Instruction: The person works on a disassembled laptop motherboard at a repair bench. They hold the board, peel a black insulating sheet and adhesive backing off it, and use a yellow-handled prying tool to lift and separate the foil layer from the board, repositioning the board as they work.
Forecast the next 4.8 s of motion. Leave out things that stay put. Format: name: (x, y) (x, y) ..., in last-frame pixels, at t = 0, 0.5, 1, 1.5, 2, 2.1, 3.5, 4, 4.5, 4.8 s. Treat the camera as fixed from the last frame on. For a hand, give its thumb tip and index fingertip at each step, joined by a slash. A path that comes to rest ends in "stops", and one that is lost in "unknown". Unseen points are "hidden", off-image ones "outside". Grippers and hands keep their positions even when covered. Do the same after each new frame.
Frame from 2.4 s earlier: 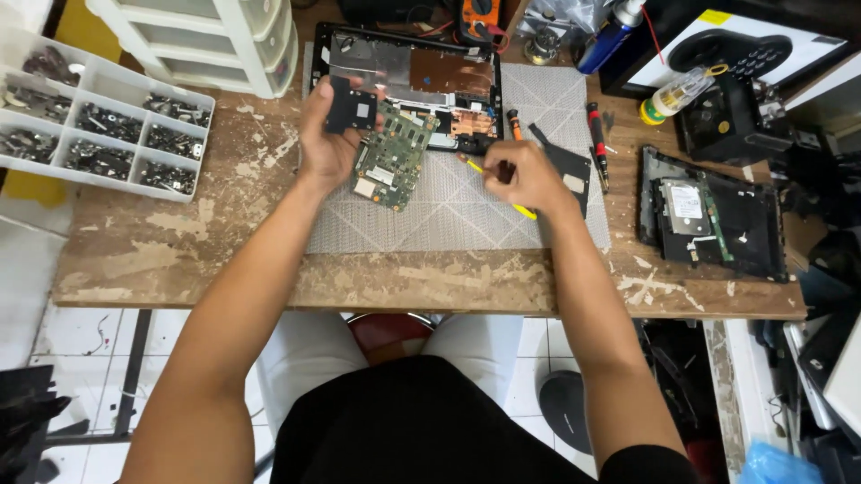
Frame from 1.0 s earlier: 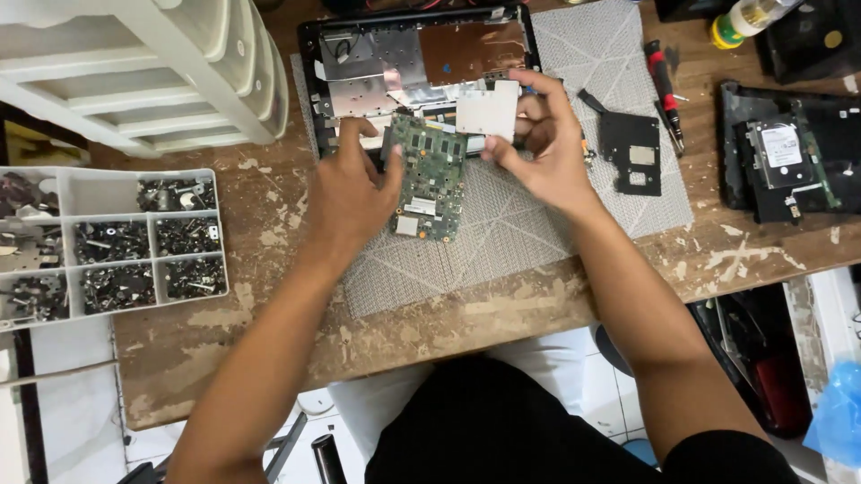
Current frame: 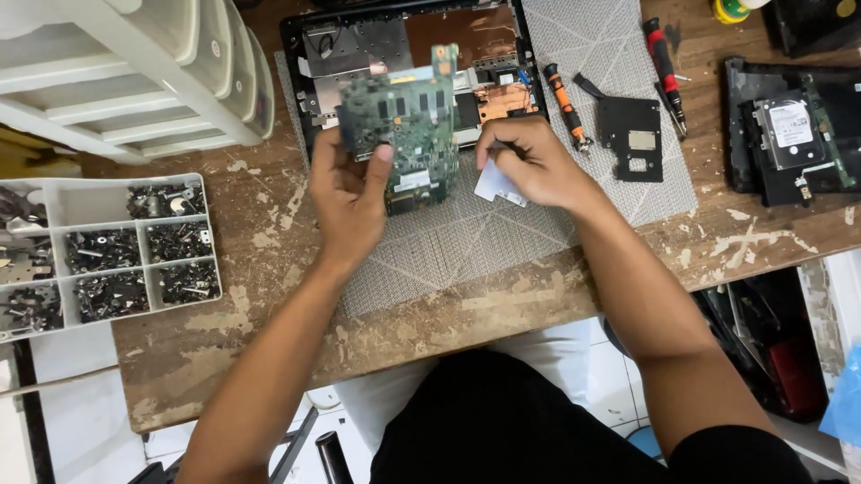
green laptop motherboard: (404, 138) (403, 142) (395, 150) (393, 155) (382, 158) (386, 157) (421, 164) (422, 169) (419, 177) (413, 179)
small silver and black shield plate: (499, 181) (484, 197) (472, 200) (462, 206) (468, 227) stops
yellow-handled tool: (564, 191) (564, 191) (564, 191) (564, 191) (556, 192) (554, 190) (447, 171) (460, 174) (459, 152) (449, 172)
left hand: (385, 150)/(372, 136) (382, 156)/(366, 138) (410, 168)/(364, 134) (410, 168)/(361, 132) (385, 155)/(354, 133) (387, 154)/(353, 131) (440, 187)/(397, 137) (430, 190)/(393, 138) (430, 184)/(401, 145) (389, 164)/(395, 145)
right hand: (494, 157)/(477, 168) (451, 171)/(454, 182) (437, 183)/(450, 195) (428, 197)/(443, 199) (494, 174)/(505, 156) (505, 185)/(513, 167) (450, 169)/(442, 173) (455, 173)/(451, 177) (458, 152)/(459, 156) (451, 170)/(451, 173)

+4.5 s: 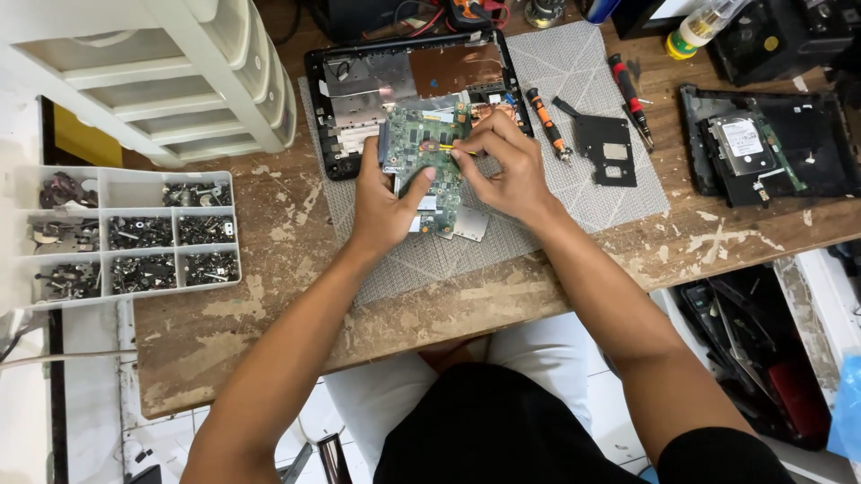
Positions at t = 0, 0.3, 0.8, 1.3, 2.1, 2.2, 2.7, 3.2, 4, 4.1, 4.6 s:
yellow-handled tool: (457, 147) (449, 166) (458, 152) (464, 150) (451, 174) (452, 161) (456, 172) (457, 157) (464, 151) (461, 171) (464, 153)
left hand: (433, 169)/(408, 138) (398, 150)/(403, 138) (404, 154)/(410, 142) (397, 153)/(405, 147) (396, 153)/(403, 143) (399, 151)/(406, 140) (404, 151)/(411, 144) (398, 149)/(406, 143) stops
right hand: (456, 147)/(457, 151) (450, 164)/(450, 166) (460, 150)/(459, 155) (460, 152)/(460, 157) (447, 172)/(449, 176) (449, 164)/(451, 168) (449, 166)/(454, 172) (452, 159)/(456, 165) (458, 154)/(463, 162) (455, 165)/(460, 171) (460, 156)/(464, 162)

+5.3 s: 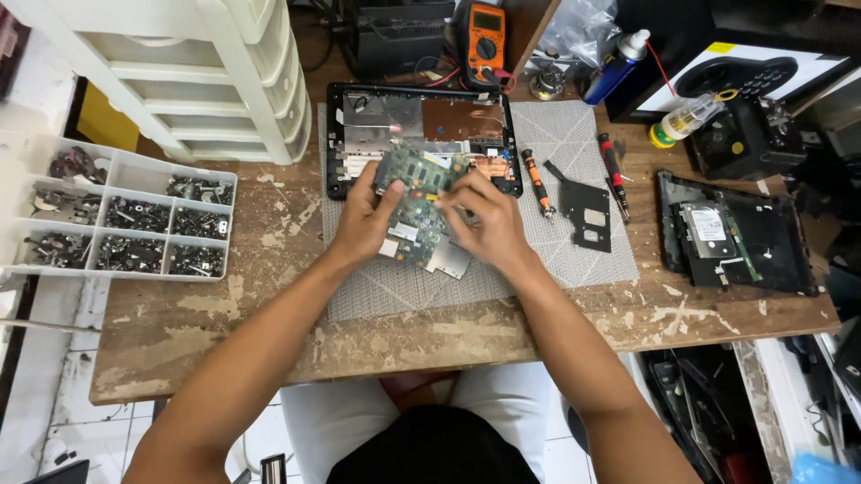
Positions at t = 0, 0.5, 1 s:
yellow-handled tool: (444, 199) (450, 194) (459, 211)

